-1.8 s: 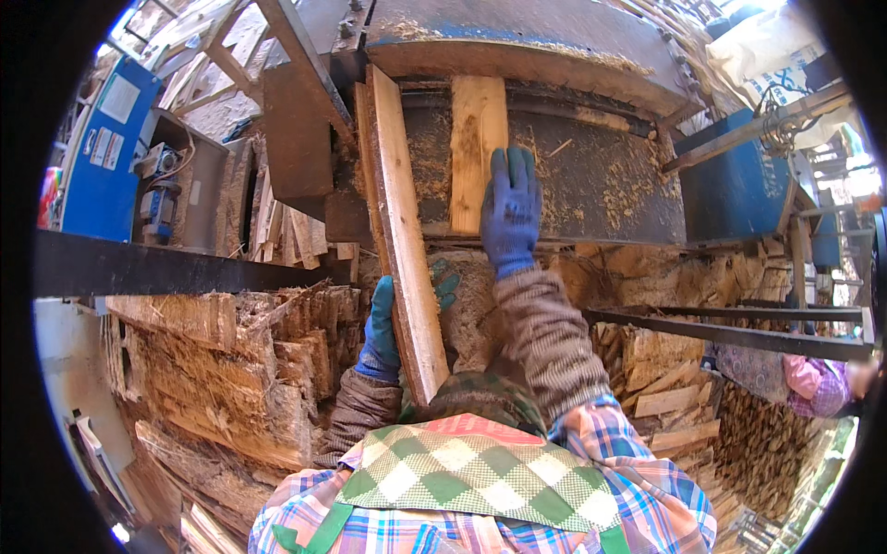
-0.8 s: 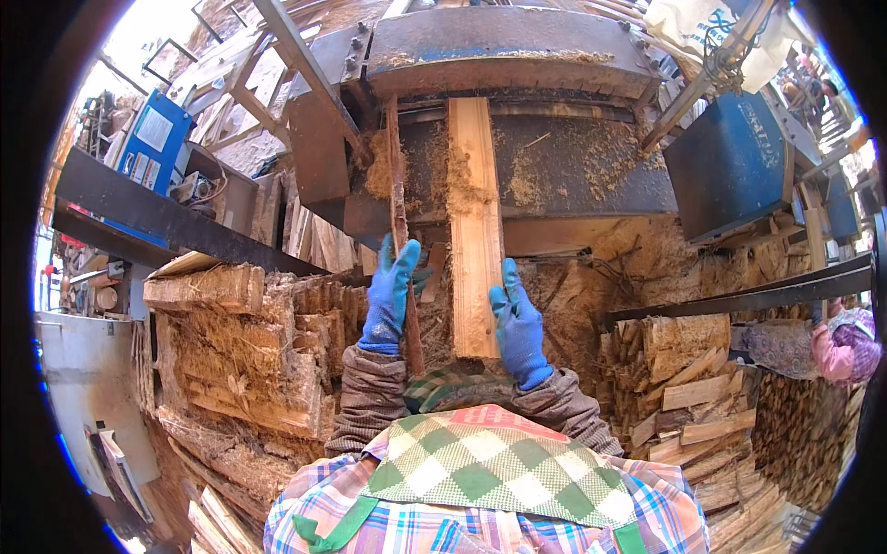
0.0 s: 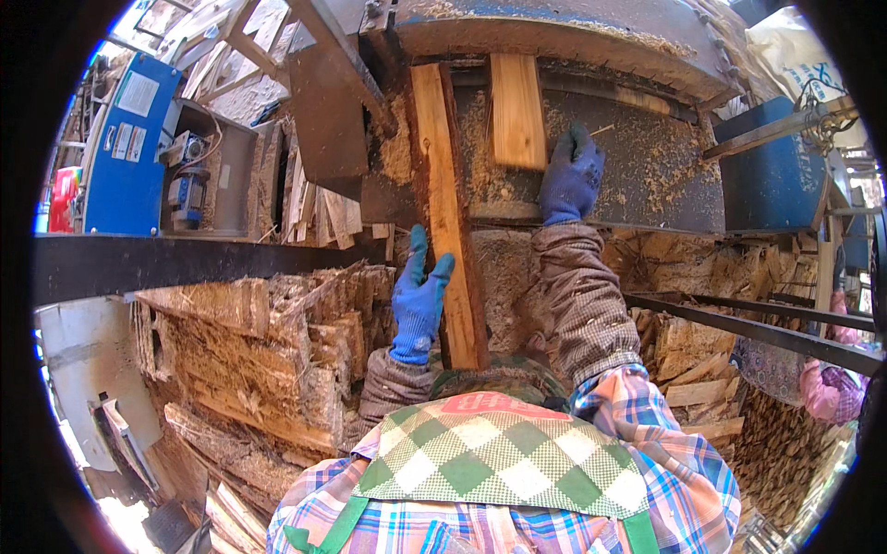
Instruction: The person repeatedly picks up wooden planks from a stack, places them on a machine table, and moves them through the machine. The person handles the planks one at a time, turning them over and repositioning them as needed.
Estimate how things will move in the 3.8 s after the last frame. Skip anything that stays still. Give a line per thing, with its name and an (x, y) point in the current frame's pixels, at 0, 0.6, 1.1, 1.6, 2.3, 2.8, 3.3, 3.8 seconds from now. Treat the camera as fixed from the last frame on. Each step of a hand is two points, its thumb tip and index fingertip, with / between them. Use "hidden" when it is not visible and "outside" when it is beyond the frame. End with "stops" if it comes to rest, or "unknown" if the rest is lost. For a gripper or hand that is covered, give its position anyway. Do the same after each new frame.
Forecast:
narrow plank with bark edges: (445, 215) (536, 223) (668, 230) (684, 155) hidden hidden hidden hidden
bundle of rough wooden planks: hidden hidden hidden outside outside outside (263, 534) (283, 534)
left hand: (446, 258)/(419, 231) (531, 268)/(516, 243) (586, 198)/(559, 157) (611, 168)/(593, 134) (491, 404)/(457, 419) outside outside outside
right hand: (565, 136)/(577, 129) (567, 314)/(561, 304) (676, 308)/(664, 300) (708, 208)/(717, 194) (517, 324)/(493, 309) outside/(271, 521) (201, 497)/(215, 498) (221, 488)/(224, 480)

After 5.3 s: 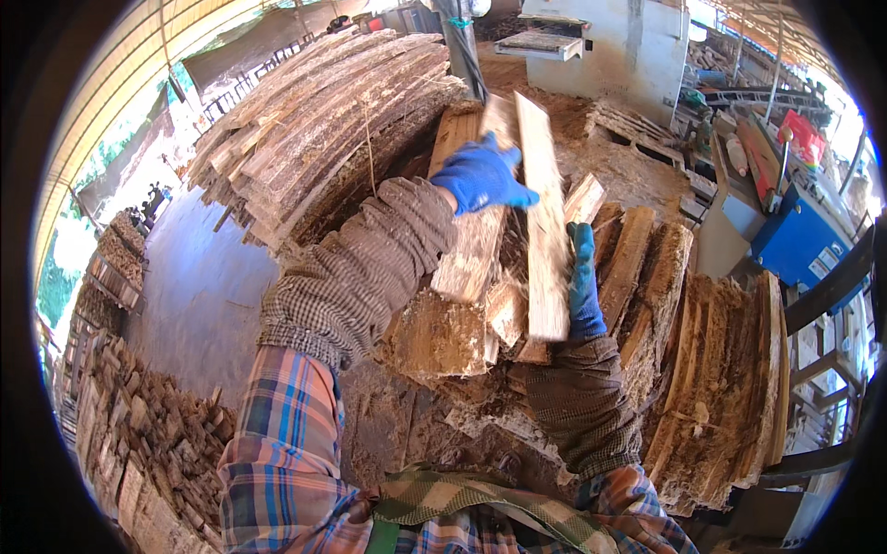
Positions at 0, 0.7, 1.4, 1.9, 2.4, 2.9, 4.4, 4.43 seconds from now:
bundle of rough wooden planks: (496, 242) (480, 251) (423, 362) (426, 364) (445, 383) (499, 404) (476, 443) (480, 439)
left hand: (536, 206)/(511, 147) (424, 227)/(427, 213) (333, 329)/(386, 323) (334, 337)/(395, 332) (342, 335)/(411, 337) (366, 360)/(422, 352) (378, 424)/(404, 405) (383, 422)/(409, 403)
right hand: (586, 237)/(570, 219) (565, 227)/(563, 224) (493, 386)/(526, 356) (506, 421)/(500, 384) (524, 441)/(532, 390) (556, 456)/(585, 395) (550, 542)/(524, 496) (550, 537)/(525, 494)

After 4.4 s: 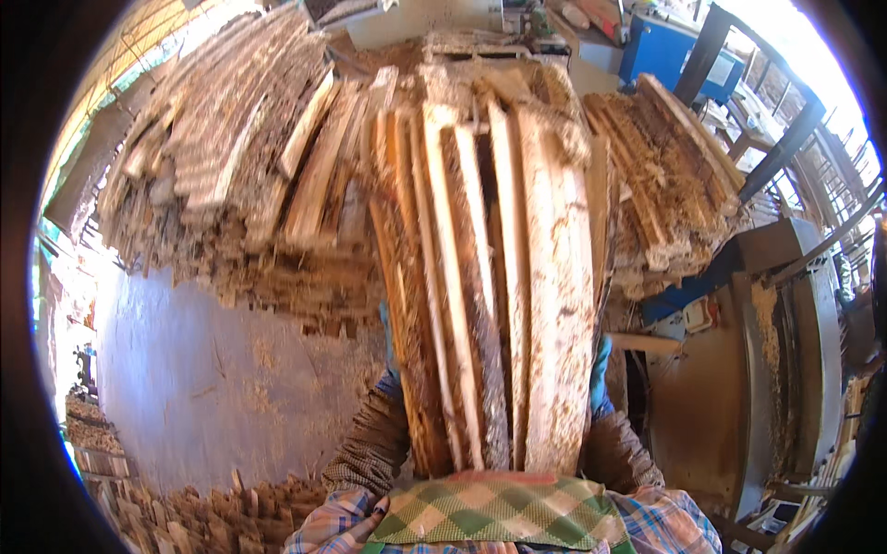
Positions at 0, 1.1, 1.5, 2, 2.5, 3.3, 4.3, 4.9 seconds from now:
bundle of rough wooden planks: (492, 284) (591, 275) (735, 336) (797, 279) (804, 270) stops
reddish plank with dark bark: hidden hidden hidden hidden hidden (762, 363) (697, 330) (710, 384)
wide light-brown plank: hidden hidden hidden hidden hidden (775, 379) (696, 312) (710, 366)
left hand: (396, 331)/(408, 300) (545, 244)/(571, 255) (729, 247)/(731, 274) (806, 252)/(802, 225) (800, 326)/(815, 301) (762, 371)/(751, 394) (687, 298)/(676, 342) (716, 351)/(705, 386)
right hand: (616, 341)/(564, 320) (632, 363)/(617, 336) (751, 401)/(743, 379) (817, 294)/(827, 299) (809, 369)/(805, 366) (725, 396)/(722, 397) (722, 331)/(736, 319) (658, 434)/(663, 441)

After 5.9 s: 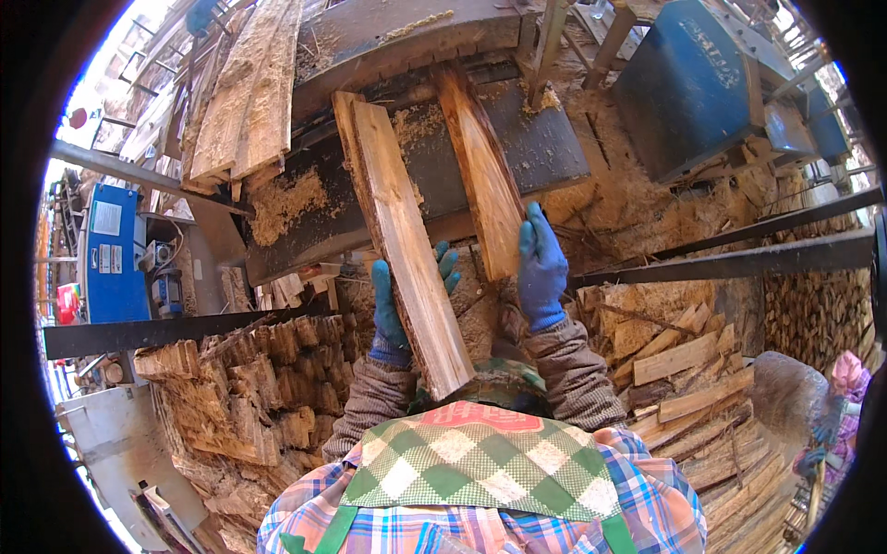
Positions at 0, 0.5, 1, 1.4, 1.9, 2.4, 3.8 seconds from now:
reddish plank with dark bark: (482, 173) (455, 92) hidden hidden hidden hidden hidden
wide light-brown plank: (410, 247) (407, 240) (456, 244) (434, 208) (414, 135) hidden hidden
narrow knotty orange plank: (374, 222) (370, 222) (409, 234) (378, 241) (380, 242) (385, 234) (403, 101)
left hand: (371, 265)/(422, 238) (370, 271)/(426, 249) (414, 269)/(416, 247) (361, 271)/(377, 256) (374, 289)/(386, 279) (381, 260)/(400, 255) (331, 196)/(292, 183)
right hand: (525, 224)/(532, 205) (500, 116)/(513, 106) (487, 311)/(499, 274) (471, 258)/(483, 227) (463, 131)/(472, 119) (431, 229)/(438, 199) (454, 133)/(468, 116)

